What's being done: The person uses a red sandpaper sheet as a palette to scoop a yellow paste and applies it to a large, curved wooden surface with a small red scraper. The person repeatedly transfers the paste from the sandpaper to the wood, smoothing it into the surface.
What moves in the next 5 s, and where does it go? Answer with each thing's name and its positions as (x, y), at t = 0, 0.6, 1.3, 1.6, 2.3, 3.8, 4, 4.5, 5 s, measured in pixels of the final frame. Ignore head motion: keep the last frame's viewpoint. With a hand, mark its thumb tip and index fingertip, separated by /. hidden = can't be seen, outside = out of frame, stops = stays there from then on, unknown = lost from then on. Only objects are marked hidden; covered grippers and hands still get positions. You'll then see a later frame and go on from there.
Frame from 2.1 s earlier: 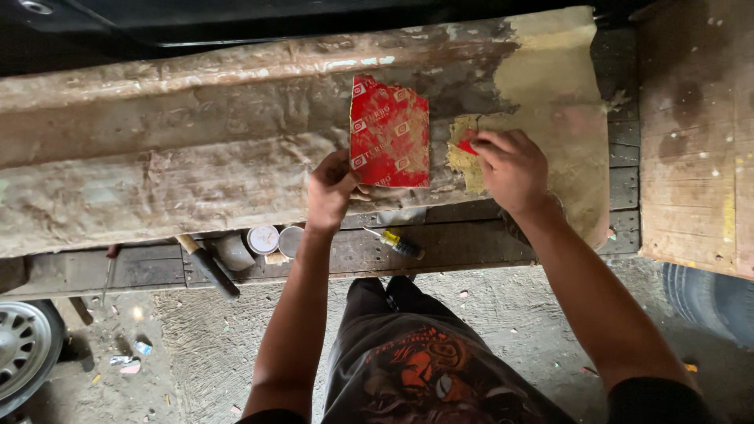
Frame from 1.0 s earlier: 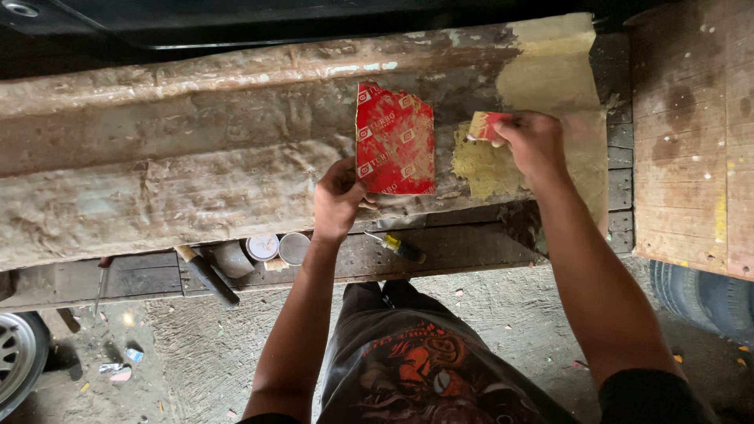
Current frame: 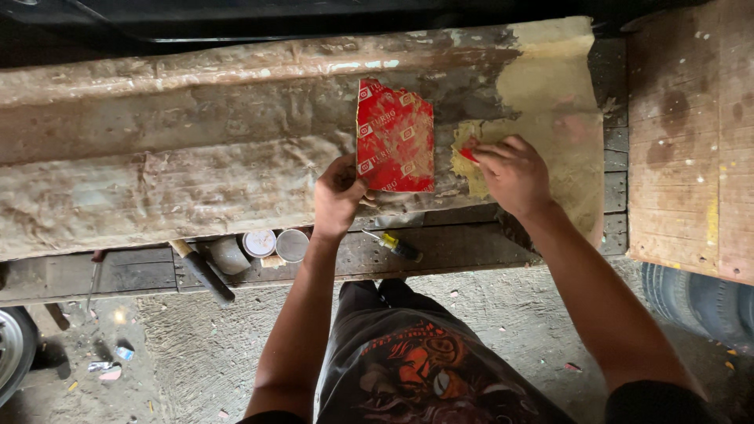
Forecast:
red sandpaper sheet: (395, 138) (395, 139) (397, 140) (398, 135) (419, 135) (392, 143) stops
small red scraper: (469, 154) (470, 126) (493, 137) (500, 135) (491, 142) (488, 136) (476, 130) (493, 124) (468, 149)
left hand: (365, 179)/(363, 159) (363, 181)/(364, 161) (364, 177)/(365, 159) (365, 172)/(365, 158) (387, 174)/(371, 127) (368, 190)/(339, 149) stops
right hand: (477, 161)/(476, 154) (485, 141)/(474, 132) (504, 131)/(507, 123) (503, 127)/(509, 124) (500, 159)/(487, 142) (492, 134)/(489, 129) (484, 125)/(484, 127) (498, 121)/(503, 122) (469, 156)/(467, 153)

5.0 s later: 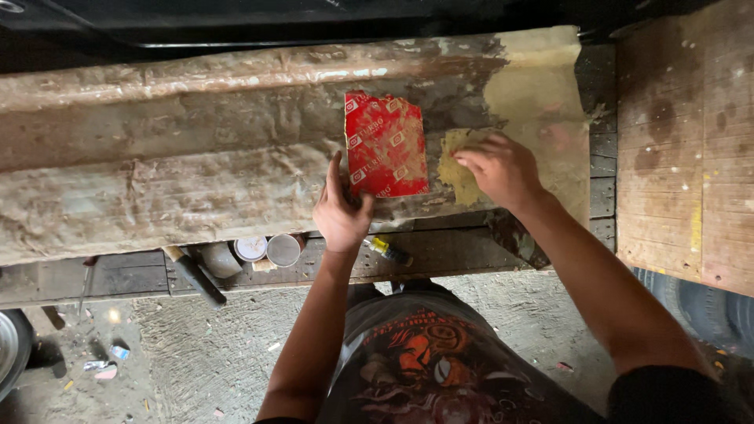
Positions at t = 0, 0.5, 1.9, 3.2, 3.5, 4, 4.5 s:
red sandpaper sheet: (385, 145) (389, 149) (388, 146) (376, 142) (370, 144) stops
small red scraper: (459, 154) (460, 147) (489, 149) (476, 146) (461, 136) (463, 139) (460, 160)
left hand: (366, 192)/(334, 150) (366, 193)/(337, 150) (352, 181)/(334, 136) (340, 177)/(323, 136) (335, 177)/(316, 139) stops
right hand: (461, 161)/(458, 158) (467, 150)/(464, 147) (493, 156)/(497, 152) (482, 153)/(484, 152) (465, 140)/(469, 134) (468, 145)/(471, 143) (467, 159)/(470, 161)

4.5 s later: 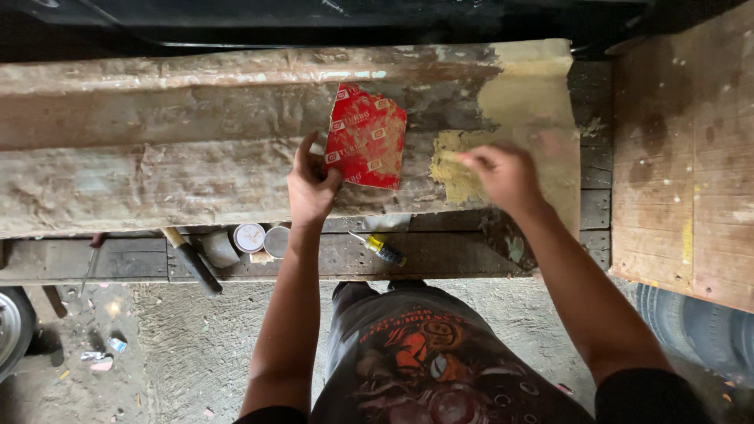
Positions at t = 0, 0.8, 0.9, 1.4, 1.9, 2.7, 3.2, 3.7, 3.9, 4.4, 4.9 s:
small red scraper: (457, 157) (449, 169) (450, 178) (464, 156) (456, 141) (469, 132) (464, 154) (455, 190) (451, 195) (481, 143) (473, 139)
right hand: (463, 156)/(466, 158) (460, 172)/(455, 172) (462, 182)/(455, 179) (469, 155)/(470, 146) (453, 140)/(454, 138) (472, 133)/(471, 133) (467, 161)/(461, 155) (459, 190)/(453, 183) (457, 201)/(451, 191) (487, 150)/(489, 138) (475, 143)/(470, 136)

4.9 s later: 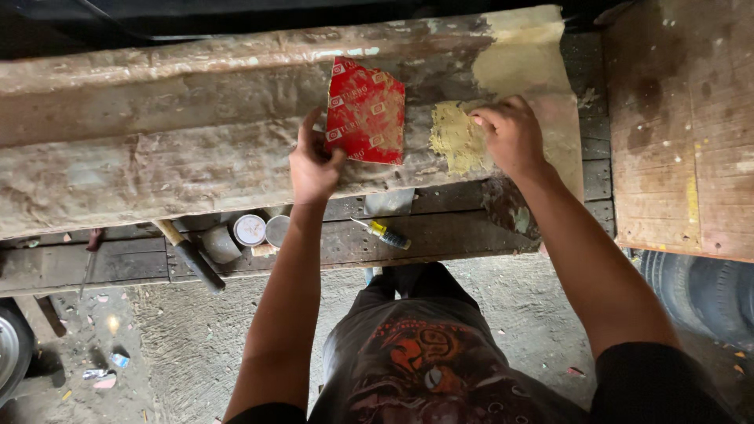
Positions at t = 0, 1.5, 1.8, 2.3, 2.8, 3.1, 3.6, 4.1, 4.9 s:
small red scraper: (476, 115) (475, 127) (475, 144) (492, 146) (478, 145) (481, 121) (506, 78) (467, 108) (467, 109)
right hand: (478, 120)/(472, 112) (480, 128)/(472, 118) (479, 142)/(471, 137) (498, 147)/(495, 141) (485, 141)/(486, 135) (484, 123)/(482, 121) (507, 75)/(509, 69) (469, 99)/(472, 98) (468, 105)/(472, 105)

